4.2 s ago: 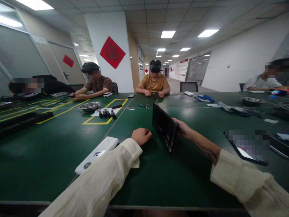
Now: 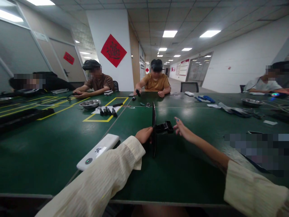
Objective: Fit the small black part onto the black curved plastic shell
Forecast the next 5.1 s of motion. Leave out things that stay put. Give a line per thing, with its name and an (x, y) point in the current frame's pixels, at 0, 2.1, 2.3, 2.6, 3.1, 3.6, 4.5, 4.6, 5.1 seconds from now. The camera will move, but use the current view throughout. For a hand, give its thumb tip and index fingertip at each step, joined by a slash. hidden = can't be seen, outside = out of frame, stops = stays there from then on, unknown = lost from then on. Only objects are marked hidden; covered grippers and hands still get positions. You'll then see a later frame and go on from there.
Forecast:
left hand: (153, 130)/(155, 135) (153, 124)/(154, 131) (152, 123)/(154, 129) (153, 124)/(154, 129) (154, 122)/(155, 126) (152, 125)/(155, 129) (154, 123)/(155, 130) (153, 124)/(155, 130) (153, 124)/(154, 133)
right hand: (177, 121)/(175, 118) (168, 124)/(167, 120) stops

